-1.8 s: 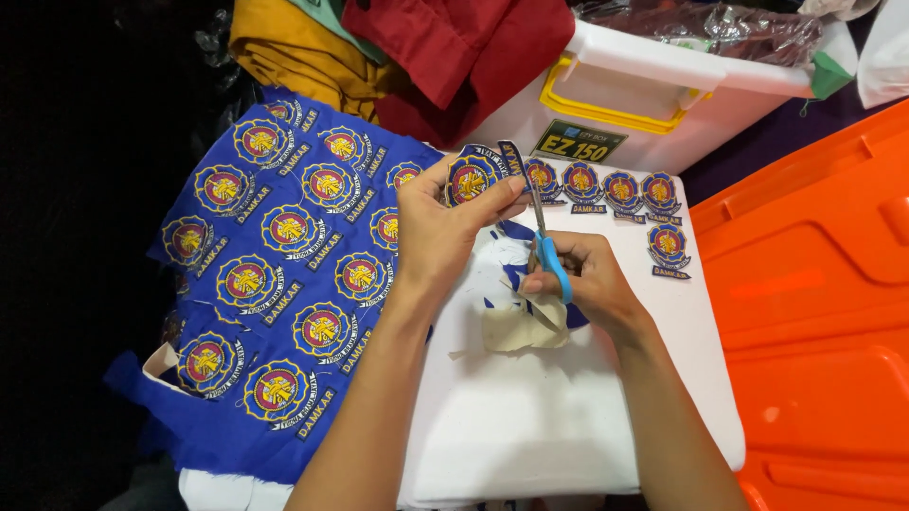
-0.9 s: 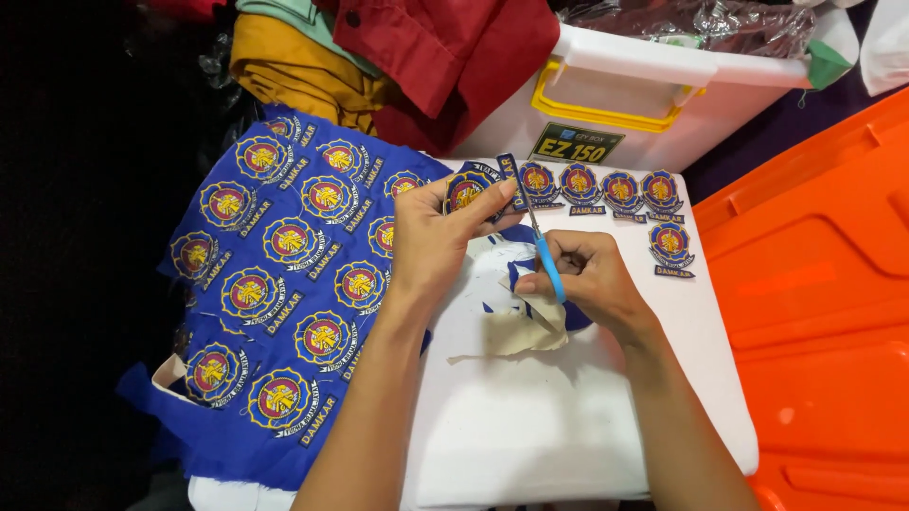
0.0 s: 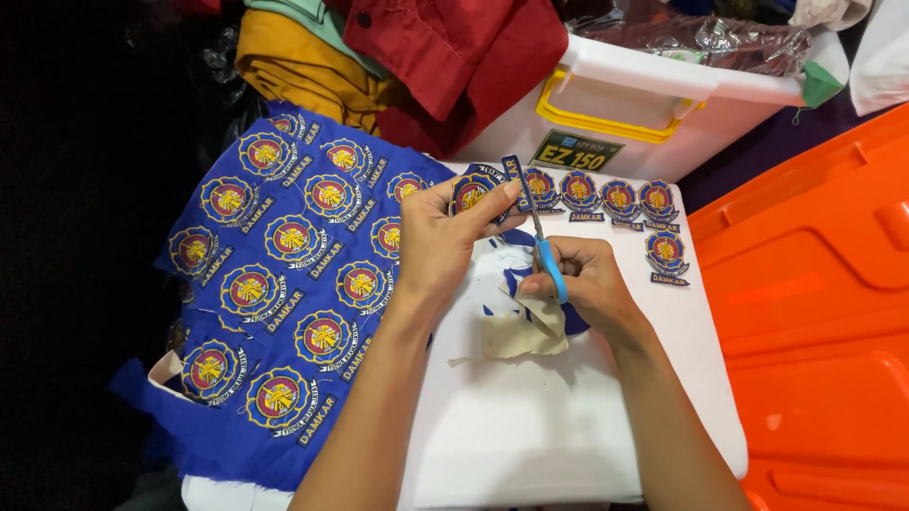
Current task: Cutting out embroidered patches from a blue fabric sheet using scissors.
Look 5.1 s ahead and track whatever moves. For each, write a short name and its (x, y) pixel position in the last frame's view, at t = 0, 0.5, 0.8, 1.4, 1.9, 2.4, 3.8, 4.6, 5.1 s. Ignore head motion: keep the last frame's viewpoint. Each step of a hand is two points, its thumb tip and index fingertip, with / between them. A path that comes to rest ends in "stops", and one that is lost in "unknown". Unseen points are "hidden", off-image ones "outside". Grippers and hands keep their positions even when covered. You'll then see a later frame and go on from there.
blue-handled scissors: (544, 248) (543, 247) (541, 248) (544, 248) (543, 245) (588, 220) (652, 203) (585, 240) (568, 270)
embroidered DAMKAR patch: (483, 192) (482, 193) (483, 193) (486, 193) (484, 193) (491, 194) (540, 197) (515, 179) (519, 186)
left hand: (529, 183)/(519, 189) (531, 184)/(518, 191) (531, 183)/(517, 192) (535, 187)/(521, 192) (534, 183)/(521, 191) (529, 195)/(519, 196) (537, 188)/(535, 186) (500, 165)/(509, 148) (505, 175)/(506, 183)
right hand: (518, 282)/(547, 289) (518, 282)/(551, 289) (516, 282)/(548, 289) (516, 283)/(545, 287) (515, 276)/(546, 284) (546, 246)/(571, 260) (590, 219)/(639, 232) (555, 273)/(586, 261) (554, 320)/(581, 302)

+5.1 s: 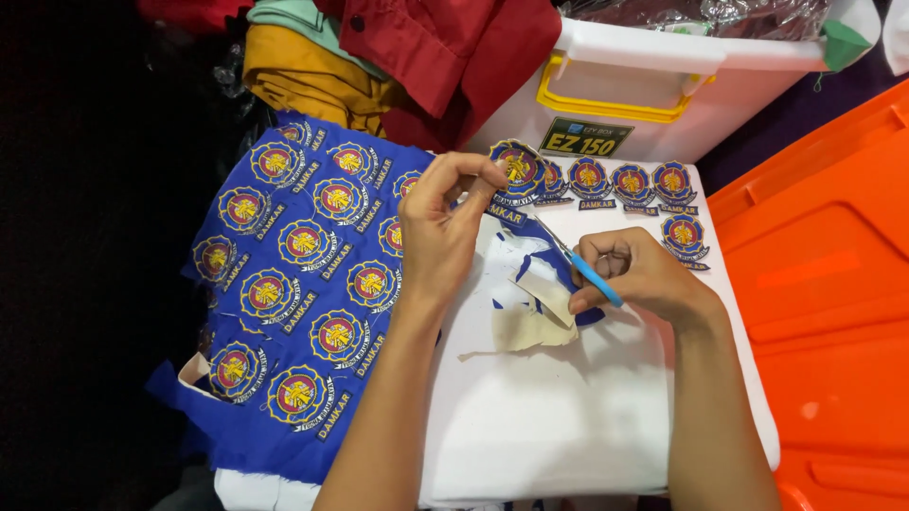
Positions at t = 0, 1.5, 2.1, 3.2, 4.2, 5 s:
blue-handled scissors: (575, 260) (593, 275) (578, 269) (570, 261) (570, 264) (559, 247)
embroidered DAMKAR patch: (514, 177) (529, 176) (546, 183) (558, 187) (555, 184) (555, 160)
left hand: (500, 168)/(501, 175) (505, 209)/(514, 146) (508, 197)/(496, 145) (517, 206)/(519, 173) (513, 201)/(515, 169) (520, 192)/(511, 158)
right hand: (563, 310)/(591, 291) (602, 349)/(607, 309) (562, 320)/(585, 298) (557, 310)/(583, 298) (557, 313)/(583, 299) (542, 292)/(568, 282)

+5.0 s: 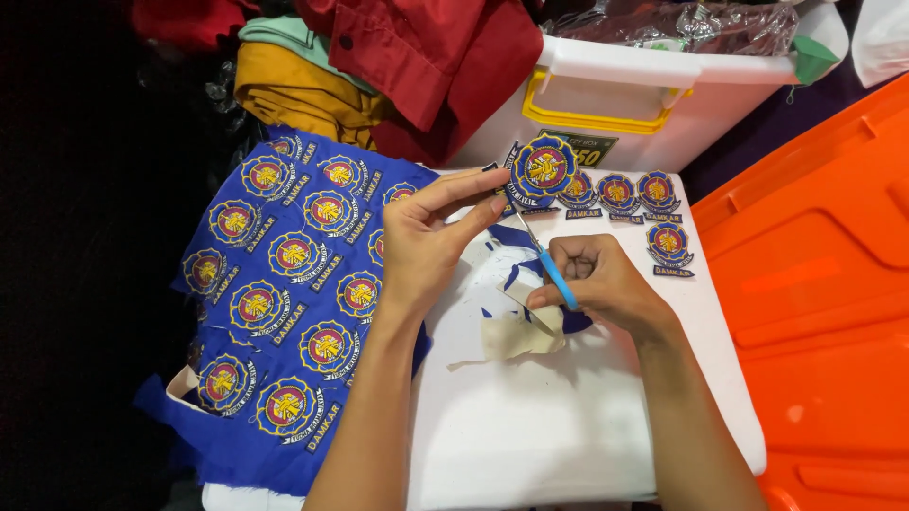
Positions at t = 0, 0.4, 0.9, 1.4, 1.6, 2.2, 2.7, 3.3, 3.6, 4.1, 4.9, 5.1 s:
blue-handled scissors: (545, 255) (543, 252) (543, 251) (544, 253) (544, 251) (544, 253) (545, 250) (616, 199) (610, 205) (617, 206) (614, 214) (615, 214)
embroidered DAMKAR patch: (537, 172) (536, 164) (532, 166) (534, 165) (536, 167) (533, 165) (530, 163) (565, 180) (573, 184) (576, 185) (577, 192) (582, 198)
left hand: (504, 203)/(494, 170) (505, 196)/(495, 167) (502, 197)/(492, 167) (502, 198)/(492, 167) (504, 198)/(494, 167) (501, 196)/(490, 166) (501, 196)/(491, 166) (544, 216)/(528, 183) (551, 221)/(534, 190) (555, 222)/(538, 191) (554, 228)/(544, 199) (546, 237)/(557, 204)
right hand: (530, 300)/(555, 290) (524, 294)/(552, 285) (525, 293)/(555, 284) (525, 293)/(553, 284) (525, 292)/(554, 283) (527, 296)/(555, 286) (531, 285)/(554, 278) (564, 219)/(602, 232) stops

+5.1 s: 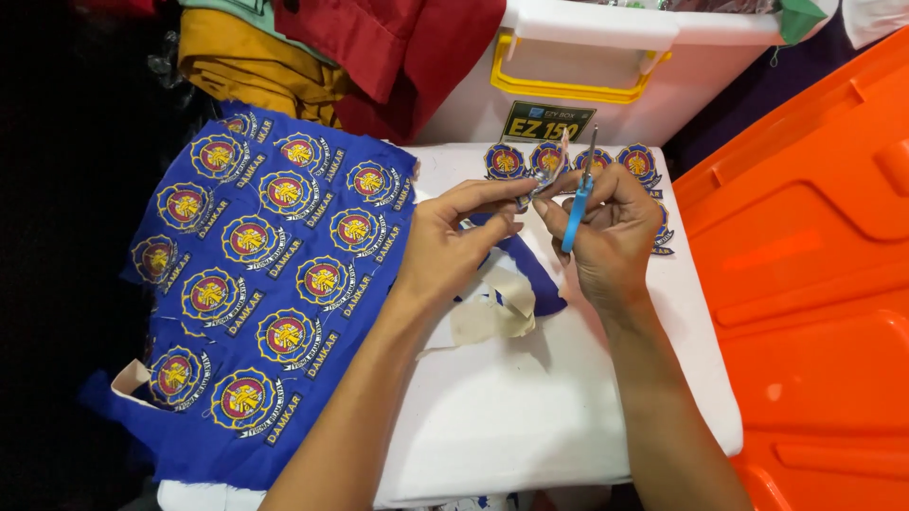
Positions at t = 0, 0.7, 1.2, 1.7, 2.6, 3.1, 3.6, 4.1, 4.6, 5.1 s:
blue-handled scissors: (584, 190) (586, 188) (605, 164) (588, 180) (581, 177) (528, 228) (512, 228) (514, 229) (517, 228) (574, 186)
embroidered DAMKAR patch: (548, 173) (532, 177) (541, 179) (542, 184) (534, 188) (493, 171) (488, 169) (485, 172) (493, 175) (495, 180)
left hand: (512, 216)/(522, 180) (511, 198)/(507, 183) (510, 196)/(500, 161) (505, 195)/(499, 181) (502, 198)/(502, 194) (474, 177)/(477, 175) (473, 174)/(472, 168) (473, 181)/(468, 172) (473, 178)/(472, 170) (479, 181)/(477, 174)
right hand: (532, 202)/(575, 214) (534, 196)/(575, 214) (543, 185)/(574, 193) (535, 190)/(578, 206) (533, 193)/(573, 207) (513, 275)/(531, 283) (505, 264)/(524, 290) (513, 262)/(526, 291) (522, 255)/(532, 293) (550, 210)/(556, 241)

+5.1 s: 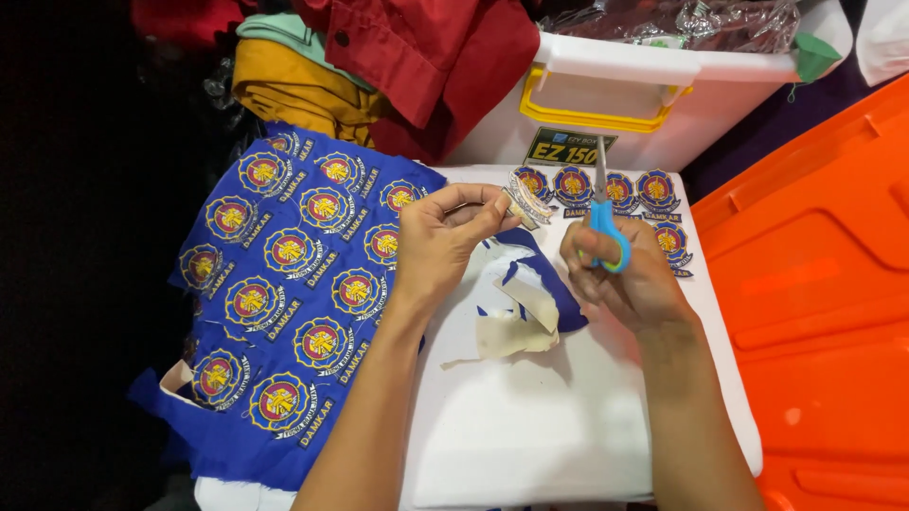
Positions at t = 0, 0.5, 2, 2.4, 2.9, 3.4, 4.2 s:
blue-handled scissors: (601, 209) (648, 185) (615, 201) (609, 202) (606, 194) (543, 258) (538, 253)
embroidered DAMKAR patch: (525, 202) (588, 200) (574, 211) (569, 210) (556, 215) (511, 216) (514, 206)
left hand: (511, 202)/(509, 195) (519, 217)/(531, 219) (532, 220)/(525, 203) (526, 219)/(520, 211) (519, 221)/(520, 209) (500, 213)/(499, 201) (502, 208)/(494, 195)
right hand: (577, 231)/(582, 260) (592, 204)/(620, 217) (556, 214)/(596, 230) (559, 217)/(601, 232) (554, 216)/(589, 230) (531, 303)/(559, 309) (535, 273)/(547, 311)

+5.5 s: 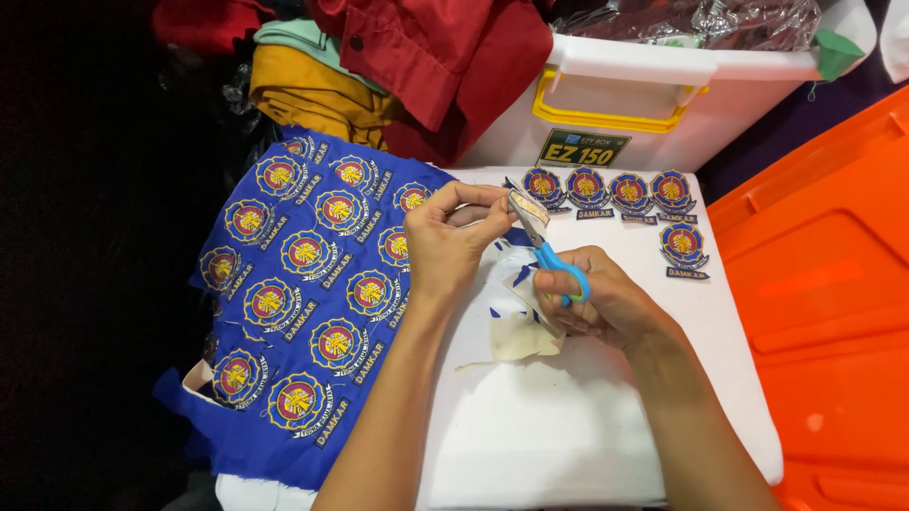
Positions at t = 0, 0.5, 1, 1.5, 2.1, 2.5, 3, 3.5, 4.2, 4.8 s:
blue-handled scissors: (544, 251) (541, 248) (599, 216) (667, 190) (630, 215) (628, 216) (614, 221) (629, 214) (604, 225) (617, 212)
embroidered DAMKAR patch: (525, 207) (522, 207) (531, 210) (605, 195) (588, 201) (591, 200) (580, 201) (592, 198) (577, 202) (578, 202)
left hand: (510, 207)/(502, 196) (508, 208)/(499, 197) (515, 210)/(508, 201) (551, 247)/(546, 246) (548, 231)/(544, 214) (550, 222)/(546, 209) (544, 223)/(543, 215) (549, 221)/(544, 211) (539, 223)/(540, 217) (536, 224)/(536, 217)
right hand: (531, 276)/(554, 309) (520, 285)/(560, 306) (564, 232)/(573, 264) (606, 212)/(641, 228) (580, 228)/(620, 245) (573, 224)/(617, 245) (567, 232)/(610, 251) (576, 222)/(611, 243) (570, 229)/(610, 252) (570, 226)/(607, 245)

